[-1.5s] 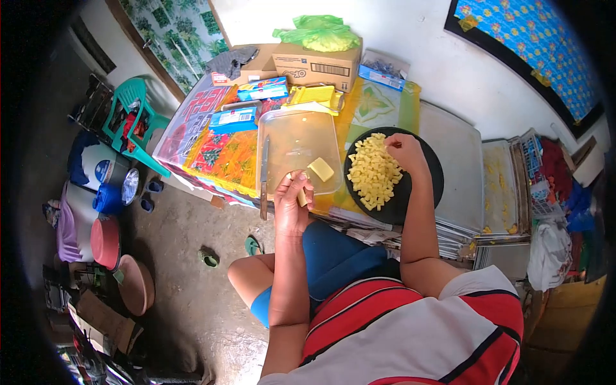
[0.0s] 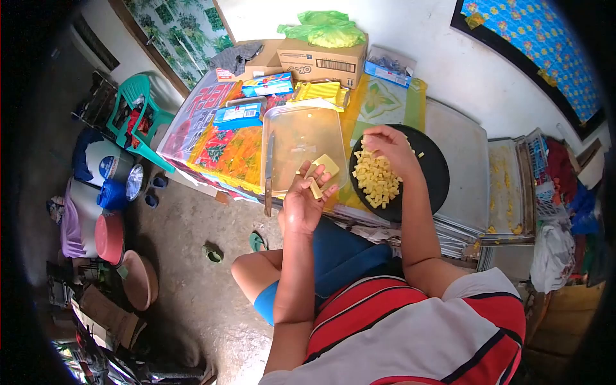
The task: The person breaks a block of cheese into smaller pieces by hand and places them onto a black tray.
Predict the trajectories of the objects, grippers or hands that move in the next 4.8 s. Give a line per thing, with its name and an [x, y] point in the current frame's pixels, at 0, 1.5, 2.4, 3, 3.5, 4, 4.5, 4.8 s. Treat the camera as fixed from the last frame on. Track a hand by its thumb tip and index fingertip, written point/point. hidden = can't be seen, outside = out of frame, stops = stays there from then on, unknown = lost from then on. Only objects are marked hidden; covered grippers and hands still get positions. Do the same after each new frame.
yellow cheese strip: [315, 188] [328, 175] [325, 191] [336, 180] [334, 179] [327, 190] [331, 192] [332, 193]
left hand: [310, 181]/[311, 163] [323, 175]/[327, 174] [325, 181]/[325, 175] [338, 186]/[336, 181] [331, 182]/[335, 179] [328, 176]/[335, 168] [331, 182]/[331, 175] [332, 177]/[333, 174]
right hand: [371, 139]/[366, 134] [336, 176]/[328, 169] [406, 151]/[404, 146] [347, 184]/[337, 174] [342, 177]/[330, 170] [360, 153]/[353, 149] [390, 147]/[392, 135] [342, 196]/[330, 175]

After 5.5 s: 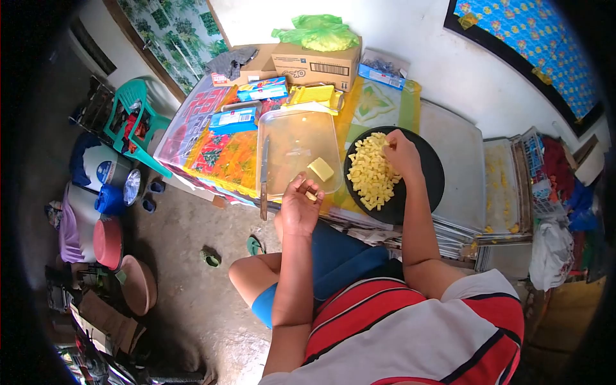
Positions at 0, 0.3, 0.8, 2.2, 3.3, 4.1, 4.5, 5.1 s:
yellow cheese block: [321, 169] [321, 169] [321, 169] [321, 169] [321, 169] [321, 169] [321, 169] [307, 167]
yellow cheese strip: [311, 196] [322, 190] [315, 182] [323, 172] [328, 168] [354, 163] hidden hidden
left hand: [298, 179]/[305, 174] [288, 170]/[313, 165] [279, 171]/[301, 159] [295, 175]/[305, 172] [299, 173]/[309, 169] [320, 177]/[314, 160] [295, 181]/[290, 170] [281, 185]/[283, 179]
right hand: [384, 147]/[389, 142] [386, 142]/[392, 135] [318, 189]/[317, 178] [328, 176]/[323, 163] [331, 160]/[324, 152] [355, 146]/[348, 147] [393, 122]/[388, 126] [316, 178]/[315, 162]

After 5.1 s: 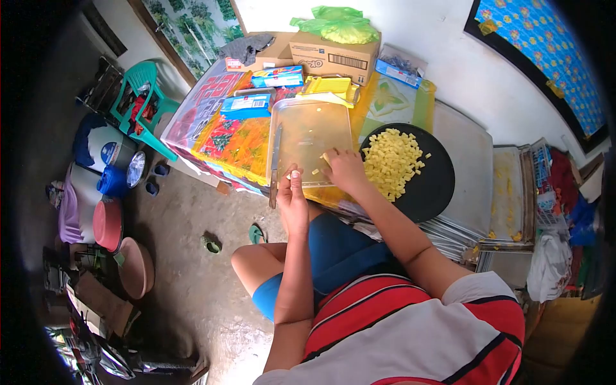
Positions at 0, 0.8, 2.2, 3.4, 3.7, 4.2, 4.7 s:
yellow cheese block: [325, 157] [306, 162] [318, 138] [323, 142] [324, 142] [329, 155] [333, 164]
left hand: [295, 174]/[296, 167] [307, 167]/[312, 166] [322, 153]/[323, 147] [316, 138]/[323, 141] [315, 137]/[323, 141] [290, 145]/[305, 141] [295, 145]/[303, 144]
right hand: [329, 169]/[329, 153] [318, 173]/[312, 145] [328, 150]/[328, 133] [327, 139]/[327, 127] [329, 137]/[327, 127] [330, 157]/[332, 146] [312, 141]/[307, 133]

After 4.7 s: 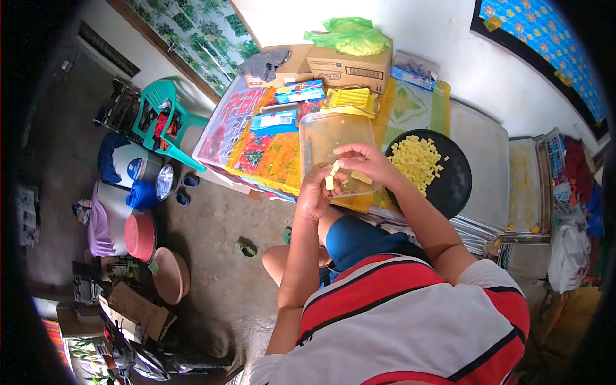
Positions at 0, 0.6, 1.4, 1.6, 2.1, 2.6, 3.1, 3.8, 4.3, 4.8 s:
yellow cheese strip: [331, 177] [328, 178] [324, 185] [327, 190] [328, 195] [322, 196] [336, 191] [344, 196] [341, 199] [358, 189]
left hand: [327, 166]/[334, 164] [322, 164]/[329, 166] [324, 174]/[325, 172] [328, 177]/[331, 178] [328, 177]/[331, 175] [320, 177]/[326, 175] [336, 178]/[338, 167] [345, 179]/[348, 181] [341, 180]/[345, 180] [354, 185]/[351, 181]
right hand: [342, 162]/[336, 154] [341, 163]/[335, 159] [336, 171]/[330, 166] [337, 181]/[332, 173] [401, 144]/[403, 139] [421, 145]/[421, 142] [380, 160]/[375, 149] [358, 181]/[353, 172] [355, 179]/[350, 173] [360, 177]/[350, 175]

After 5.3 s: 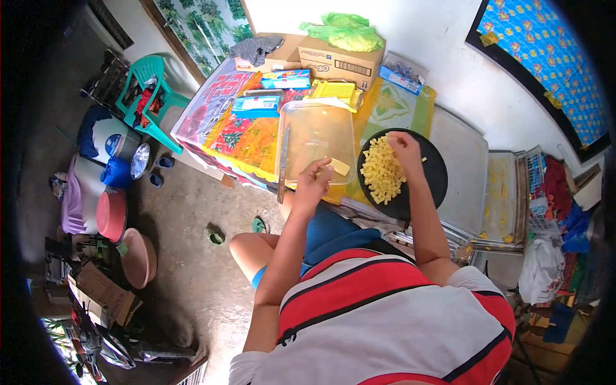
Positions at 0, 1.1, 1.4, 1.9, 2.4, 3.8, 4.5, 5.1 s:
yellow cheese strip: hidden [326, 172] [329, 168] [336, 169] [341, 169] [344, 173] [347, 172] [352, 175]
left hand: [331, 169]/[331, 162] [314, 168]/[322, 163] [323, 172]/[325, 170] [330, 169]/[332, 167] [337, 165]/[338, 167] [341, 167]/[341, 174] [342, 169]/[348, 172] [348, 179]/[350, 166]
right hand: [389, 141]/[389, 136] [328, 173]/[328, 165] [335, 170]/[331, 163] [353, 162]/[348, 156] [403, 141]/[406, 134] [407, 151]/[409, 149] [358, 172]/[351, 165] [411, 157]/[409, 151]

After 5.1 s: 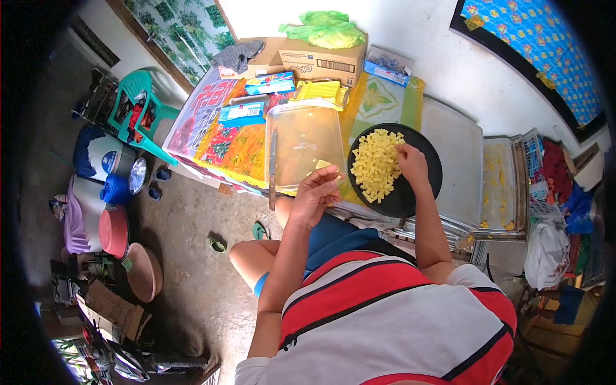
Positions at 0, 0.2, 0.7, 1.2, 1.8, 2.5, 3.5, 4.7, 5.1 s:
yellow cheese block: [323, 165] [323, 165] [323, 165] [323, 165] [324, 169] hidden [316, 165] [291, 160] [290, 155]
left hand: [334, 183]/[335, 169] [336, 185]/[333, 165] [340, 190]/[332, 164] [332, 186]/[323, 166] [315, 182]/[312, 170] [293, 186]/[292, 178] [298, 187]/[297, 180] [302, 173]/[301, 162] [296, 167]/[300, 158]
right hand: [401, 153]/[398, 147] [379, 155]/[376, 147] [348, 177]/[344, 164] [386, 171]/[383, 157] [337, 176]/[335, 163] [314, 176]/[310, 171] [325, 170]/[321, 157] [307, 164]/[303, 145] [309, 166]/[302, 142]

